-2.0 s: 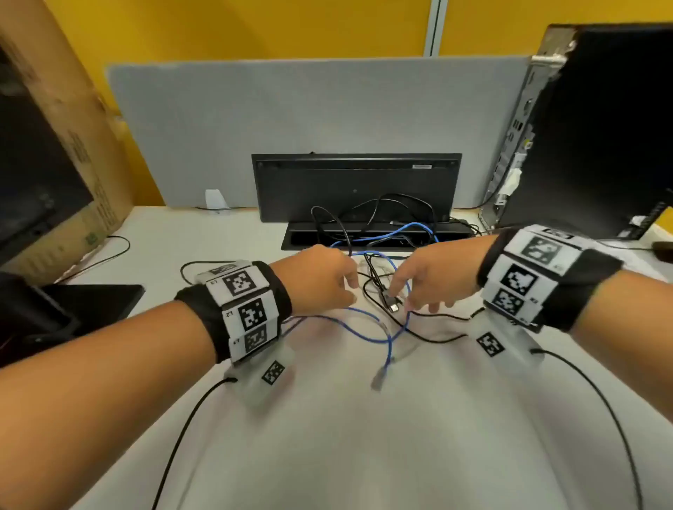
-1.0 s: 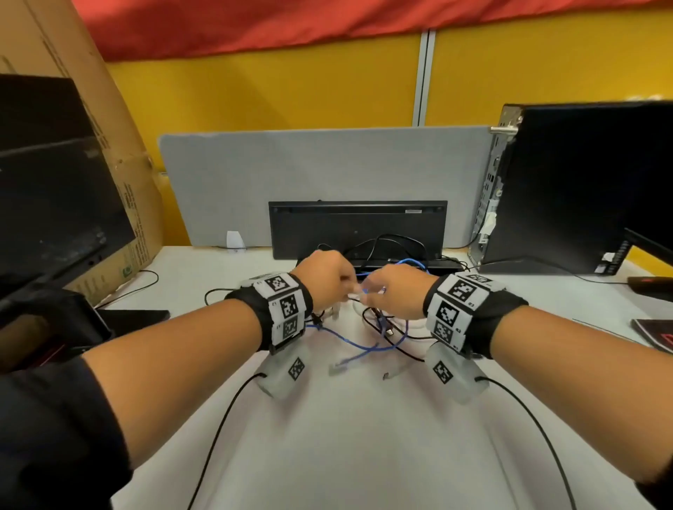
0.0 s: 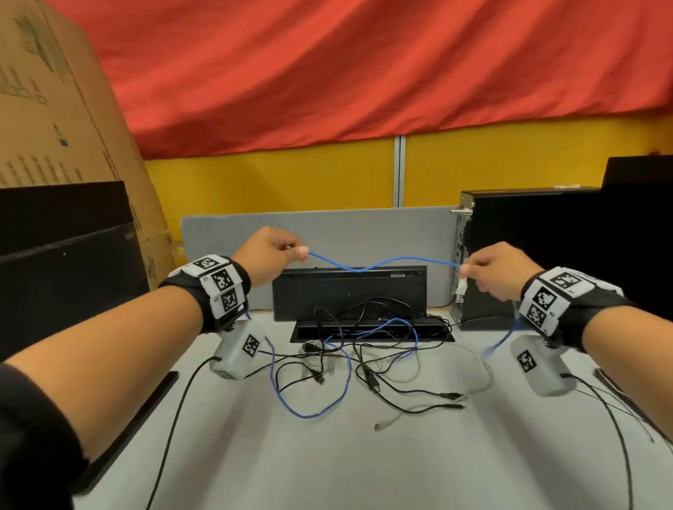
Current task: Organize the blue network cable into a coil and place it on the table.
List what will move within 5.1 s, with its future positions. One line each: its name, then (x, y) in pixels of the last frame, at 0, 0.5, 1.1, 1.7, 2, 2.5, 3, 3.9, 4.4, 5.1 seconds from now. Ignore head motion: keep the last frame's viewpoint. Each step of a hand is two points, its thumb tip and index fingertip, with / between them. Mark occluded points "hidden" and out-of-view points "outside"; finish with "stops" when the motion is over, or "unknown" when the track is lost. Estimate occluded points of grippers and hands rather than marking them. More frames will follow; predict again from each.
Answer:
blue network cable: (376, 265) (354, 364) (373, 239) (365, 230) (373, 237) (390, 241) (390, 268) (380, 255) (381, 265) (383, 309)
left hand: (307, 246)/(304, 262) (364, 253)/(353, 272) (306, 230)/(304, 246) (346, 227)/(340, 245) (306, 237)/(302, 254) (282, 238)/(278, 255) (312, 232)/(311, 247) (308, 254)/(302, 273) (279, 265)/(275, 282) (348, 251)/(355, 269)
right hand: (460, 268)/(461, 282) (351, 269)/(347, 273) (443, 242)/(442, 253) (382, 227)/(390, 245) (454, 229)/(461, 251) (519, 237)/(520, 257) (472, 258)/(474, 263) (450, 241)/(449, 253) (485, 257)/(484, 270) (379, 278)/(365, 292)

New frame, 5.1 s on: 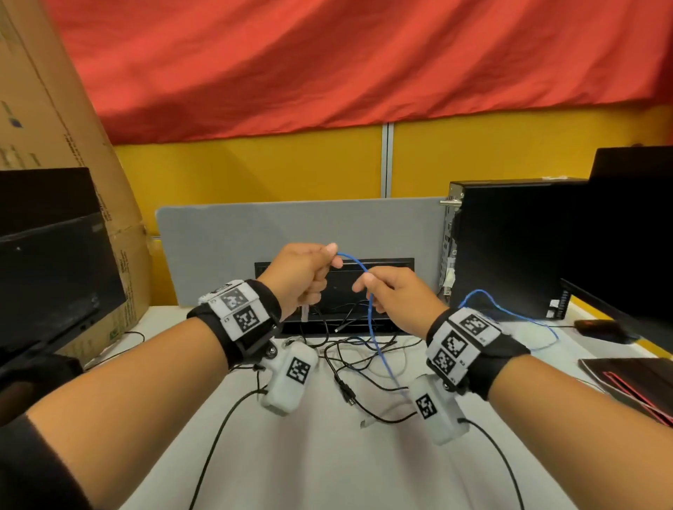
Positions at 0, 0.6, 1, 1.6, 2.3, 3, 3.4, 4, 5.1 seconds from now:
blue network cable: (370, 305) (322, 310) (341, 279) (335, 273) (332, 283) (320, 278) (314, 280) (345, 287) (320, 283)
left hand: (334, 244)/(341, 263) (308, 280)/(320, 248) (332, 290)/(365, 284) (333, 247)/(333, 229) (337, 276)/(368, 279) (320, 243)/(328, 237) (327, 257)/(322, 235) (347, 270)/(373, 276) (329, 271)/(342, 271)
right hand: (366, 272)/(352, 287) (337, 309)/(342, 335) (356, 250)/(357, 270) (357, 304)/(346, 318) (340, 260)/(351, 266) (337, 326)/(334, 342) (338, 346)/(327, 353) (348, 249)/(354, 260) (348, 244)/(356, 267)

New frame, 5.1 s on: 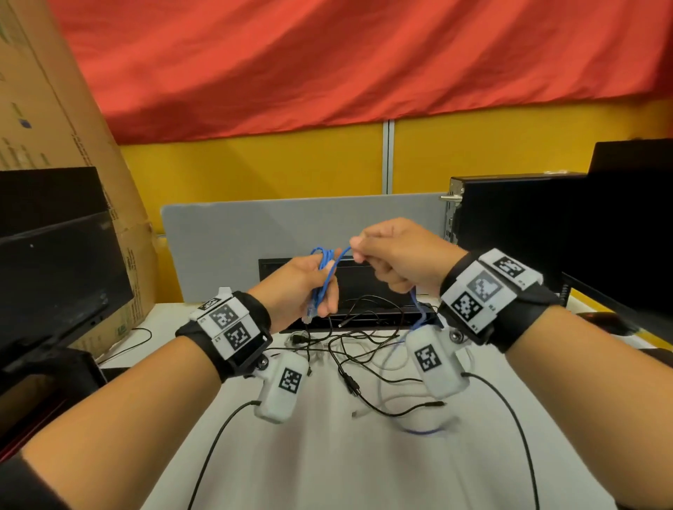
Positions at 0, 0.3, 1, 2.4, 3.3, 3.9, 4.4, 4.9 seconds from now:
blue network cable: (325, 276) (340, 274) (313, 265) (358, 296) (356, 282) (358, 289) (369, 300) (380, 303)
left hand: (333, 265)/(345, 265) (353, 259)/(377, 259) (319, 230)/(322, 226) (358, 285)/(347, 293) (336, 252)/(353, 280) (352, 264)/(348, 291) (359, 262)/(360, 287) (368, 273)/(373, 295)
right hand: (351, 238)/(360, 259) (371, 232)/(372, 252) (340, 297)/(348, 319) (361, 265)/(362, 269) (363, 275)/(350, 253) (372, 276)/(361, 269) (365, 294)/(368, 270) (380, 254)/(375, 282)

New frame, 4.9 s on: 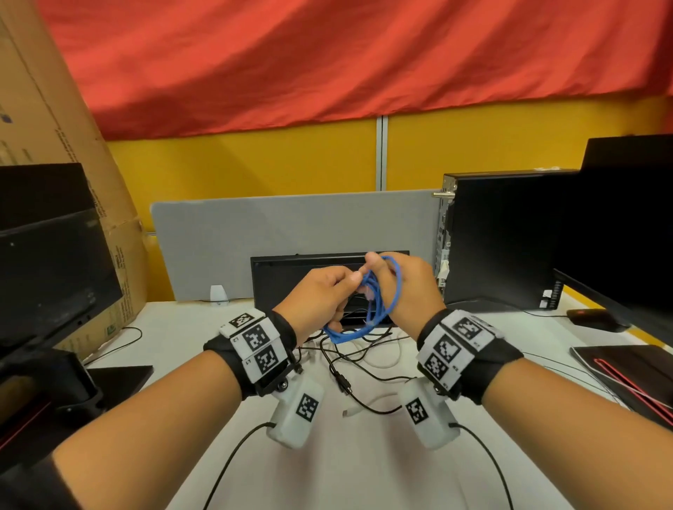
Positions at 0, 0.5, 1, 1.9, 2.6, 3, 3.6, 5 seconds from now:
blue network cable: (369, 302) (361, 303) (355, 299) (352, 305) (359, 302) (361, 308) (348, 302) (352, 292)
left hand: (357, 271)/(362, 294) (351, 278)/(350, 298) (345, 269)/(356, 285) (354, 256)/(346, 288) (350, 258)/(364, 272) (360, 273)/(360, 297) (341, 261)/(339, 284) (351, 262)/(357, 267)
right hand: (369, 252)/(364, 280) (379, 259)/(375, 262) (351, 288)/(342, 274) (345, 298)/(355, 266) (382, 250)/(370, 267) (393, 245)/(391, 280) (366, 291)/(361, 293) (373, 281)/(364, 273)

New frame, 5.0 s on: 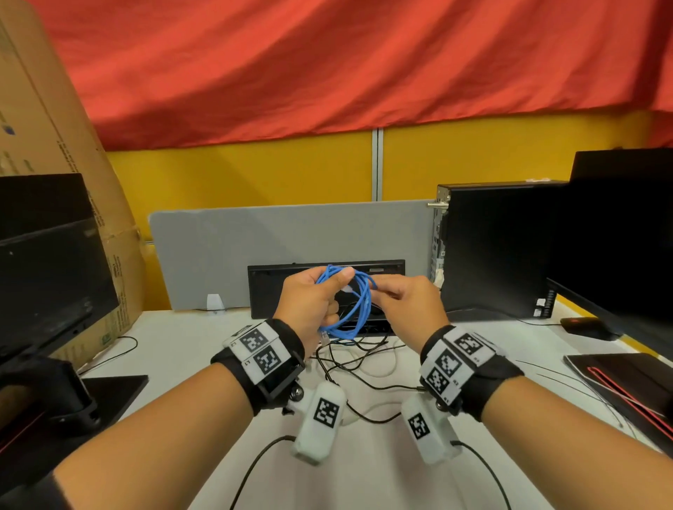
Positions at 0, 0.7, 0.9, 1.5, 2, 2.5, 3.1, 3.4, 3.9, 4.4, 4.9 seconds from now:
blue network cable: (347, 301) (346, 296) (347, 297) (352, 320) (346, 313) (356, 303) (357, 302) (359, 302) (359, 303) (368, 307) (356, 295)
left hand: (346, 271)/(352, 276) (343, 264)/(348, 269) (340, 266)/(351, 271) (339, 301)/(349, 306) (345, 285)/(340, 300) (348, 279)/(353, 286) (346, 278)/(357, 283) (347, 279)/(359, 282) (348, 285)/(358, 285) (352, 293)/(361, 299) (343, 284)/(347, 290)
right hand: (368, 290)/(360, 282) (353, 287)/(347, 283) (361, 290)/(355, 271) (361, 319)/(343, 301) (368, 304)/(373, 315) (380, 295)/(375, 305) (370, 296)/(368, 297) (370, 300)/(364, 298) (376, 296)/(369, 279) (375, 299)/(364, 278) (368, 321)/(364, 299)

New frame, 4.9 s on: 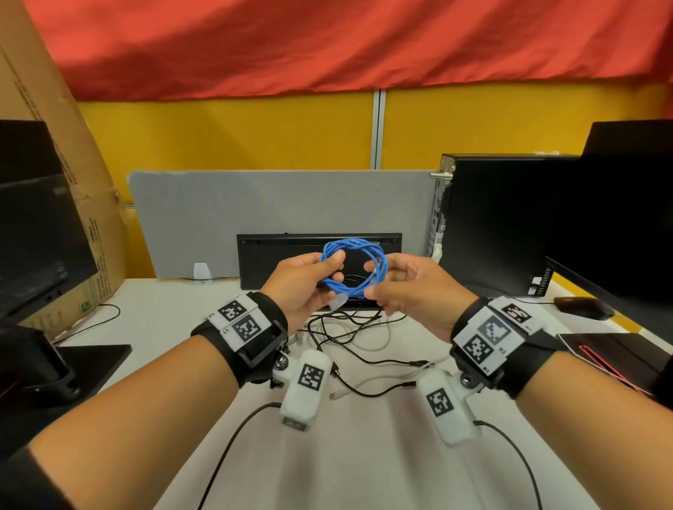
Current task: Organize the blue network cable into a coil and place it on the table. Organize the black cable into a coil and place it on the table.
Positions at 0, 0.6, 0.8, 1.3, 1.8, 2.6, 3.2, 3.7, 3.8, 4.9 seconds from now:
blue network cable: (353, 267) (346, 276) (339, 278) (236, 376) (208, 416) stops
black cable: (334, 336) (334, 336) (334, 336) (334, 336) (334, 336) (299, 318) (333, 222) (335, 219) (336, 228) (385, 301)
left hand: (340, 254)/(344, 262) (335, 265)/(338, 272) (327, 279)/(322, 280) (224, 356)/(225, 355) (208, 386)/(202, 382) (295, 300)/(285, 309) (317, 210)/(314, 226) (223, 182)/(220, 200) (209, 175)/(207, 194) (380, 199)/(377, 185)
right hand: (366, 294)/(362, 272) (351, 307)/(353, 300) (339, 311)/(343, 294) (307, 351)/(311, 350) (311, 360)/(315, 363) (328, 323)/(318, 311) (343, 229)/(333, 240) (388, 235)/(379, 244) (386, 248)/(380, 257) (385, 208)/(372, 215)

